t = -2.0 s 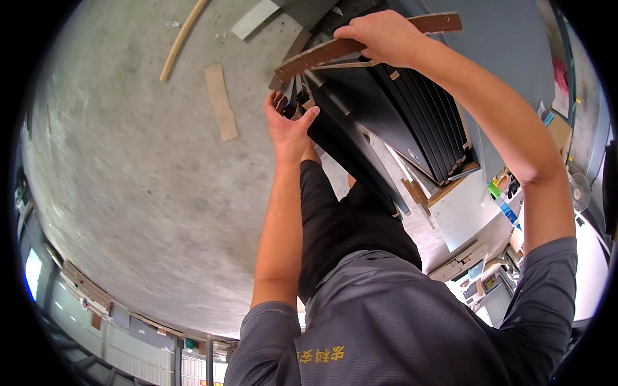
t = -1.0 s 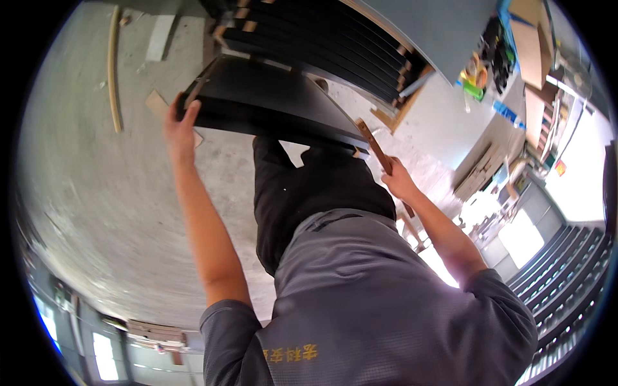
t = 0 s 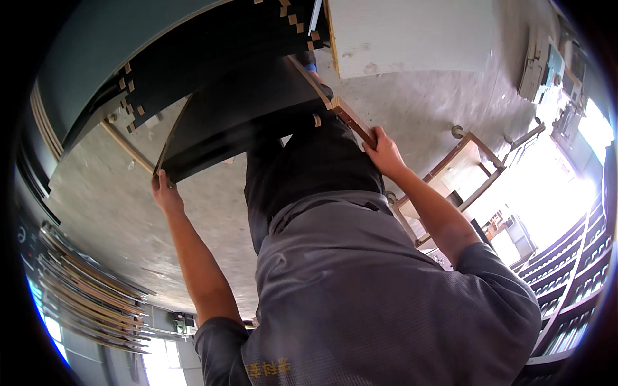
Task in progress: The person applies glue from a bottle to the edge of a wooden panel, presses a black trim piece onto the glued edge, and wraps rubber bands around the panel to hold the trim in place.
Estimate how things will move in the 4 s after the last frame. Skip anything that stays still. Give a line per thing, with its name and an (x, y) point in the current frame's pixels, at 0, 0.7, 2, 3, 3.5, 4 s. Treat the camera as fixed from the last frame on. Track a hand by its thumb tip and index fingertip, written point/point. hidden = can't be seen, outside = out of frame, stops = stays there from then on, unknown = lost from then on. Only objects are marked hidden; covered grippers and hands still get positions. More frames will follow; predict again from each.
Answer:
brown wooden stick: (359, 128) (370, 145) (356, 121) (351, 132) (344, 117) (344, 124)
bunch of dark panels with black trim: (246, 116) (243, 110) stops
left hand: (160, 171)/(160, 169) (152, 167)/(152, 163) (156, 167)/(155, 164) (150, 159)/(149, 155) (145, 161)/(153, 158) (146, 154)/(151, 152)
right hand: (366, 146)/(368, 133) (358, 144)/(367, 112) (346, 97)/(341, 101) (345, 105)/(340, 103) (326, 79)/(321, 94) (327, 86)/(321, 98)

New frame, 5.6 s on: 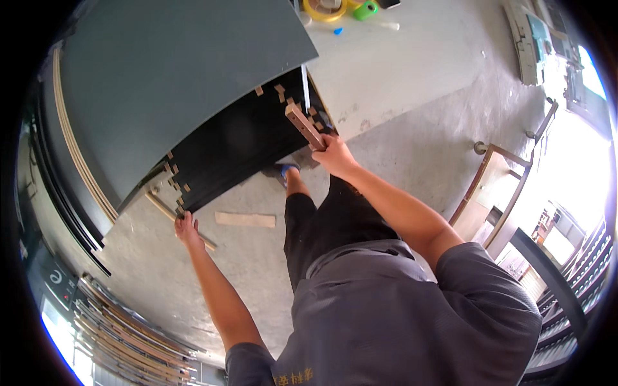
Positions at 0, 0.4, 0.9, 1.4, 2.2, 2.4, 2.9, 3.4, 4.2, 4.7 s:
brown wooden stick: (311, 133) (316, 134) (409, 74) (430, 54) stops
long black trim piece: hidden hidden (63, 160) (63, 160) (89, 167) (87, 144) (111, 100) (110, 99) (96, 102) (90, 102)
gray wooden panel: (60, 164) (60, 164) (60, 164) (60, 164) (60, 164) (60, 164) (60, 164) (60, 164) (77, 138) (77, 138)
left hand: (187, 211)/(181, 211) (188, 207)/(181, 209) (240, 233)/(226, 235) (185, 246)/(193, 243) (142, 254)/(134, 241) (144, 258)/(132, 243) (67, 177)/(59, 176) (58, 144)/(48, 138) unknown
right hand: (315, 155)/(316, 145) (320, 155)/(322, 148) (407, 66)/(424, 58) (351, 125)/(356, 94) (107, 246)/(95, 218) (85, 210)/(81, 179) (96, 162)/(93, 132) (96, 157)/(97, 127) (101, 168)/(99, 136) (98, 161)/(93, 134)

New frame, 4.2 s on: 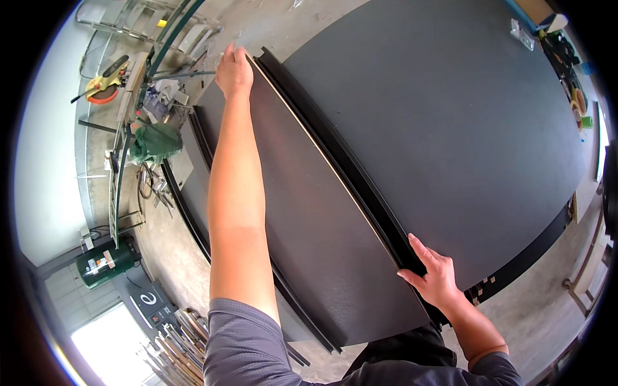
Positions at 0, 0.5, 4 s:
long black trim piece: (357, 174) (350, 172) (450, 228)
gray wooden panel: (309, 217) (309, 218) (348, 248)
left hand: (237, 49)/(231, 44) (241, 52)/(235, 45) (226, 42)/(219, 44)
right hand: (402, 273)/(412, 234) (402, 265)/(406, 230) (463, 323)/(473, 299)

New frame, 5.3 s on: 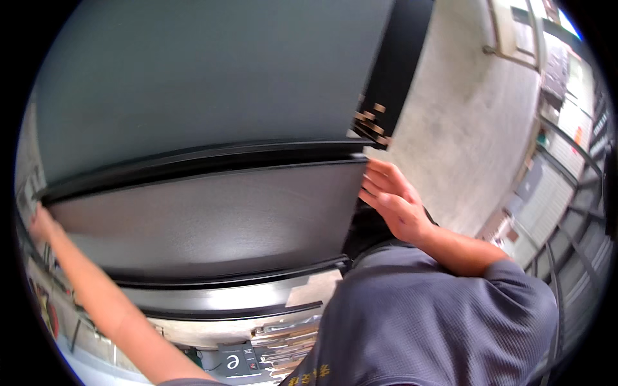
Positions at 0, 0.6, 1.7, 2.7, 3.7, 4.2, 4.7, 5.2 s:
long black trim piece: (217, 280) (217, 280) (124, 151) (183, 126) stops
gray wooden panel: (212, 222) (166, 260) (166, 260) (304, 263) (559, 89) hidden hidden hidden
left hand: (39, 198)/(40, 205) (78, 236)/(60, 249) (201, 131)/(147, 153) (322, 261)/(322, 245) (543, 94)/(529, 85) (561, 93)/(565, 71) unknown
right hand: (382, 197)/(367, 161) (384, 172)/(381, 147) (343, 129)/(327, 106) (414, 210)/(419, 192) (567, 104)/(565, 93) unknown

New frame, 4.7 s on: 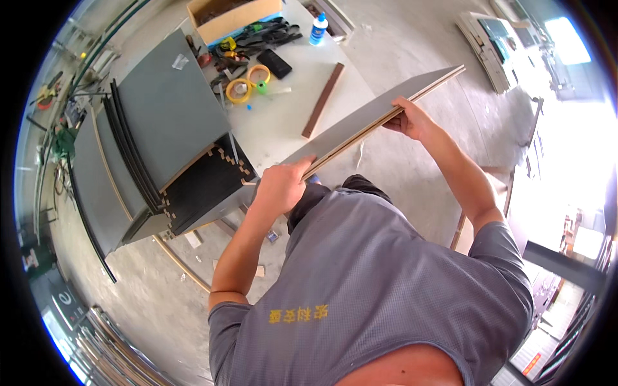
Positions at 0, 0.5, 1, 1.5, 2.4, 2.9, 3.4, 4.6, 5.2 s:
gray wooden panel: (352, 130) (319, 93) (324, 90) (309, 95) (293, 98) (295, 97) (292, 98) (293, 100) (300, 94)
blue and white glue bottle: (318, 30) (318, 30) (318, 30) (308, 7) (212, 99) (195, 120) (186, 125) (236, 88) (290, 57)
left hand: (299, 181)/(312, 158) (263, 139)/(271, 120) (281, 122)/(278, 111) (277, 120)/(273, 109) (225, 156)/(217, 148) (227, 151)/(218, 145) (228, 150)/(218, 144) (224, 151)/(217, 145) (221, 151)/(213, 143)
right hand: (392, 103)/(384, 107) (350, 68)/(343, 78) (322, 17)/(329, 28) (304, 4)/(301, 11) (223, 120)/(217, 96) (212, 143)/(203, 113) (203, 147)/(198, 120) (250, 100)/(250, 84) (294, 70)/(298, 60)

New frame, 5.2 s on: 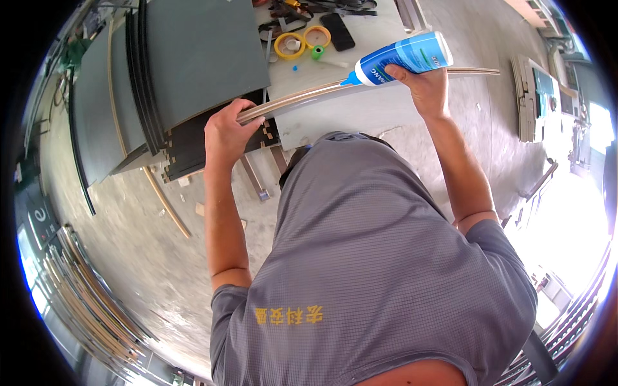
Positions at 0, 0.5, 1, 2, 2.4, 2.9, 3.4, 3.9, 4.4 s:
blue and white glue bottle: (401, 59) (418, 59) (420, 59) (397, 58) (405, 58) (427, 59) (437, 61) (435, 60) (433, 55)
left hand: (260, 119)/(252, 106) (331, 98)/(327, 79) (331, 96)/(327, 85) (317, 99)/(312, 90) (315, 99)/(309, 88) stops
right hand: (387, 68)/(395, 57) (406, 68)/(412, 59) (406, 69)/(412, 58) (381, 75)/(387, 61) (389, 72)/(394, 59) (414, 66)/(420, 56) (421, 73)/(428, 64) (414, 75)/(421, 62) (414, 66)/(423, 55)

